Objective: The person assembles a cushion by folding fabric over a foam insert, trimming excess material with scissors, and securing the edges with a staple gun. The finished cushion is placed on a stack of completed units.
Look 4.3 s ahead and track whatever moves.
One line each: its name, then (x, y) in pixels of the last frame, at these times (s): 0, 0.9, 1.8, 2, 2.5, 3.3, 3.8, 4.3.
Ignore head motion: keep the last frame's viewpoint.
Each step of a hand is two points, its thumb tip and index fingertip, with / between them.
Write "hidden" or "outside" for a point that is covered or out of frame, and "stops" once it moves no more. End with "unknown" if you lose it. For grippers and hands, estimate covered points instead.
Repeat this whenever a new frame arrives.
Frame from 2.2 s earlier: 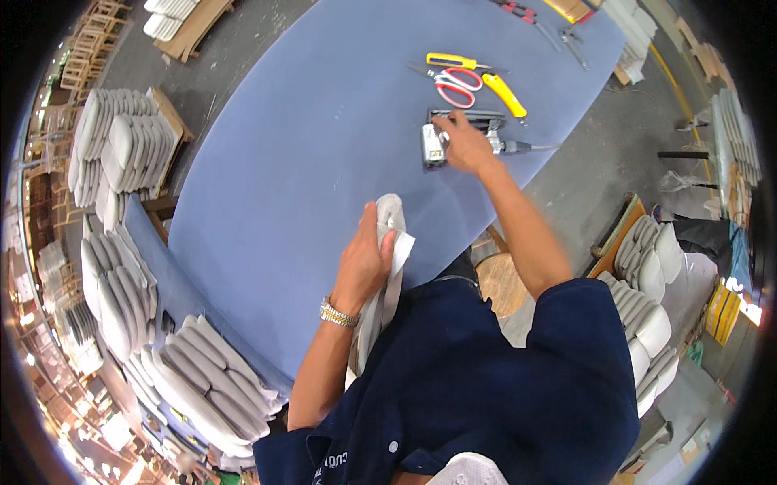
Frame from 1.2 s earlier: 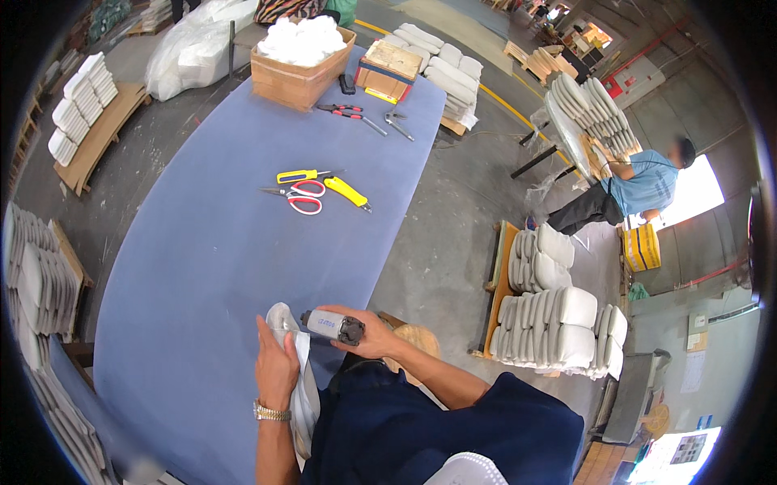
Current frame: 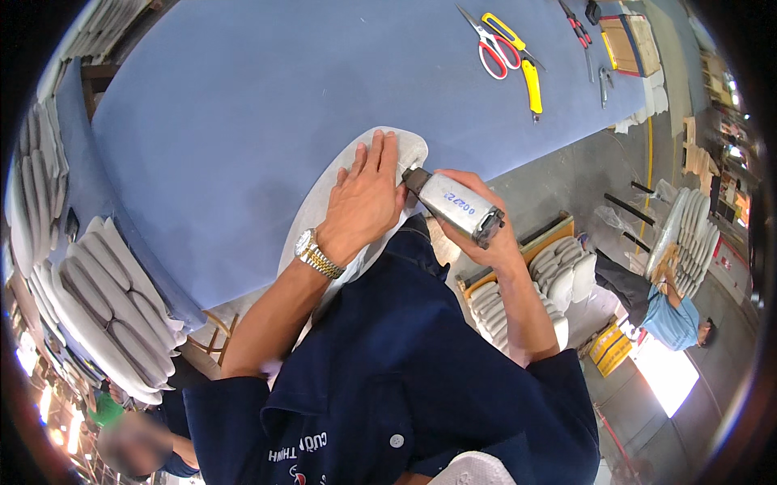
silver pneumatic staple gun: (455, 204) (448, 218) (430, 204) (461, 185) (455, 131) (462, 120) stops
light gray fabric-covered cushion: (334, 224) (328, 225) (342, 217) (353, 210) (330, 209) (264, 135) stops
left hand: (394, 189)/(385, 135) (397, 197)/(395, 134) (387, 199)/(364, 150) (374, 195)/(355, 147) (316, 243)/(300, 197) (386, 223)/(382, 216) (288, 204)/(279, 199) (289, 182)/(281, 178)
right hand: (440, 222)/(440, 174) (433, 222)/(433, 175) (424, 224)/(432, 179) (443, 206)/(455, 161) (447, 122)/(447, 90) (377, 171)/(367, 164) (362, 183)/(355, 180) (359, 189)/(354, 188)

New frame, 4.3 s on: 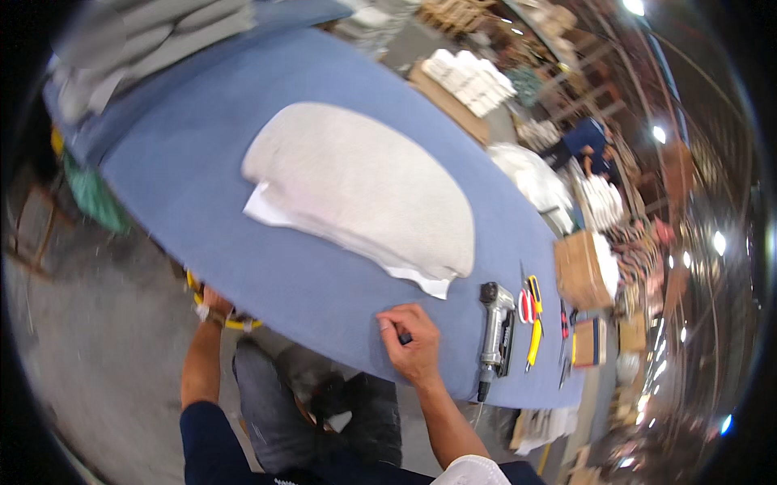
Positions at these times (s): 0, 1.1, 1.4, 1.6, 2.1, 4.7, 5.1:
left hand: (237, 283)/(235, 272) (347, 424)/(349, 423) (357, 433)/(355, 427) (359, 442)/(349, 421) (378, 438)/(378, 425) (281, 390)/(279, 384) (281, 390)/(279, 384)
right hand: (386, 320)/(385, 314) (379, 430)/(377, 410) (374, 428)/(373, 418) (368, 430)/(367, 421) (386, 432)/(384, 427) outside/(604, 480) outside

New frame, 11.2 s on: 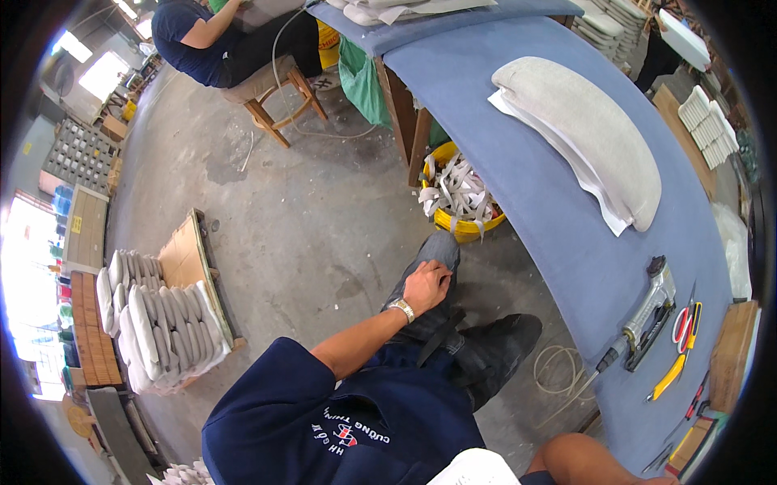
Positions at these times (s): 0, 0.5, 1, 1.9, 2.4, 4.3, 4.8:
yellow cotton swab: hidden hidden hidden (470, 226) (458, 226) (549, 251) hidden
left hand: (447, 278)/(449, 274) (449, 277)/(451, 273) (447, 277)/(449, 273) (433, 269)/(433, 266) stops

